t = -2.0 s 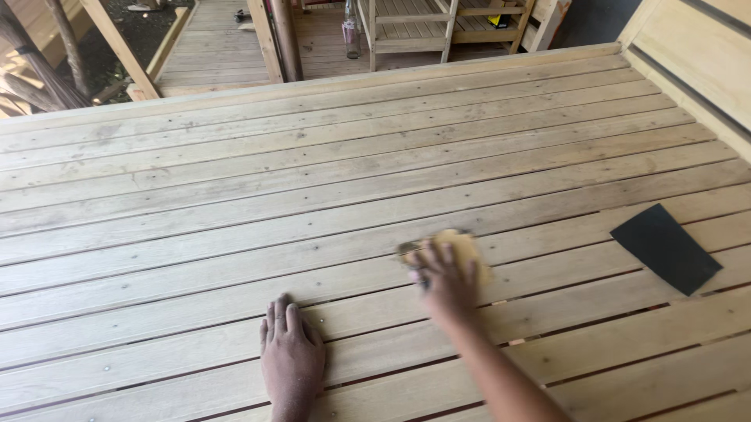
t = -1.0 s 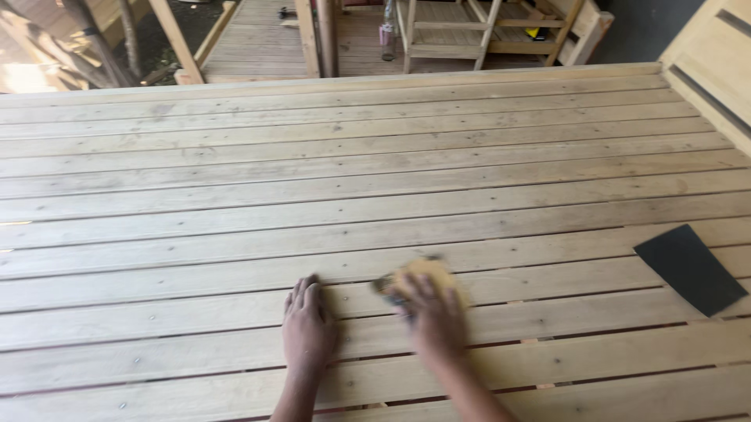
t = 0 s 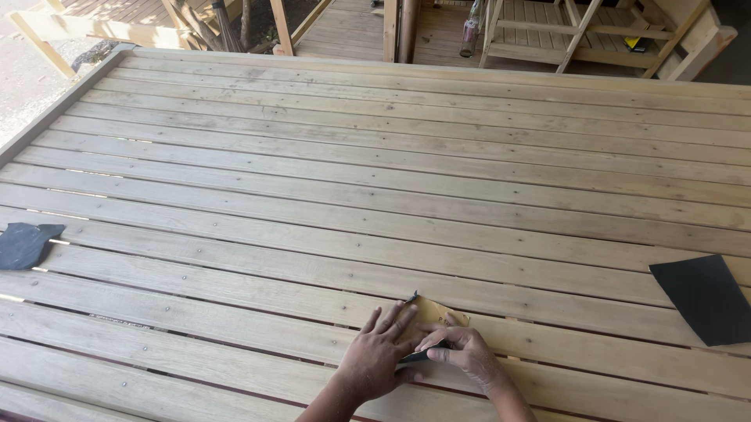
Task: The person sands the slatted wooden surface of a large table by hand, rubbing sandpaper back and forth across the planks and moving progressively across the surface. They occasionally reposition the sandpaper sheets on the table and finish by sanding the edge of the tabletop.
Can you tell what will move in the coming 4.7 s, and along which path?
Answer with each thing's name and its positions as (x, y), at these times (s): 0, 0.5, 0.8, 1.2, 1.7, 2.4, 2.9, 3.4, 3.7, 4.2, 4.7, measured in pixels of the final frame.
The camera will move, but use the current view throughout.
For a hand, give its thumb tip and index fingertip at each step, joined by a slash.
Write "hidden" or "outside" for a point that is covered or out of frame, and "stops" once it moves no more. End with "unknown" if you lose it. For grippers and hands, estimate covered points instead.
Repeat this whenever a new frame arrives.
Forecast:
tan-backed sandpaper sheet: (432, 325) (470, 293) (287, 261) (438, 270) (449, 263) (431, 258) (480, 281) (471, 280) (375, 262) (412, 255) (463, 260)
left hand: (421, 380)/(424, 336) (497, 324)/(498, 295) (316, 262)/(313, 245) (455, 296)/(464, 277) (468, 289)/(473, 273) (448, 287)/(453, 271) (507, 309)/(509, 288) (495, 298)/(490, 279) (411, 258)/(400, 246) (445, 262)/(438, 243) (498, 280)/(493, 258)
right hand: (430, 353)/(427, 349) (499, 306)/(506, 271) (500, 302)/(505, 277) (516, 301)/(523, 277) (522, 307)/(520, 280) (531, 309)/(530, 284) (535, 312)/(526, 284) (540, 309)/(544, 282) stops

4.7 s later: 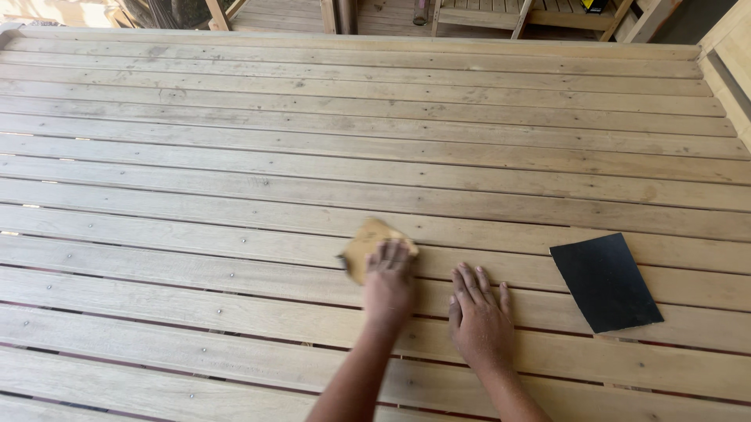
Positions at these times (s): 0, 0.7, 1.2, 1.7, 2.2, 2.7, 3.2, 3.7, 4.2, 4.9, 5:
tan-backed sandpaper sheet: (377, 249) (422, 262) (266, 282) (212, 312) (236, 338) (409, 369) (375, 421) outside outside outside outside
left hand: (412, 268)/(409, 244) (447, 295)/(451, 278) (298, 292)/(307, 261) (256, 311)/(248, 279) (266, 363)/(262, 335) outside/(437, 386) outside outside outside outside outside
right hand: (455, 299)/(459, 271) (473, 299)/(470, 270) (449, 298)/(465, 268) (439, 298)/(446, 269) (440, 312)/(443, 281) (452, 344)/(452, 313) outside outside outside outside outside

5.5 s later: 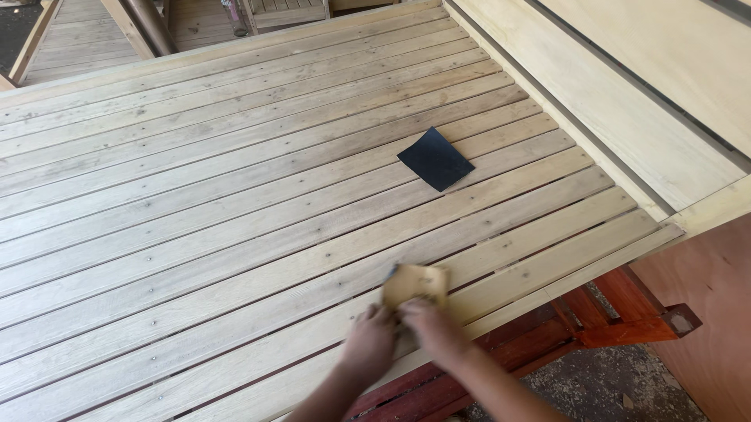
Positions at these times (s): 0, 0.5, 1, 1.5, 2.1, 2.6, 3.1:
tan-backed sandpaper sheet: (414, 292) (386, 306) (471, 266) (538, 231) (376, 305) (582, 217) (547, 227)
left hand: (398, 335)/(397, 323) (345, 358)/(357, 342) (438, 310)/(443, 304) (512, 269)/(514, 266) (347, 353)/(359, 342) (561, 253)/(558, 253) (529, 259)/(537, 248)
right hand: (410, 316)/(400, 310) (372, 339)/(370, 340) (468, 291)/(451, 285) (536, 262)/(521, 251) (364, 349)/(371, 341) (583, 236)/(569, 233) (546, 251)/(534, 245)

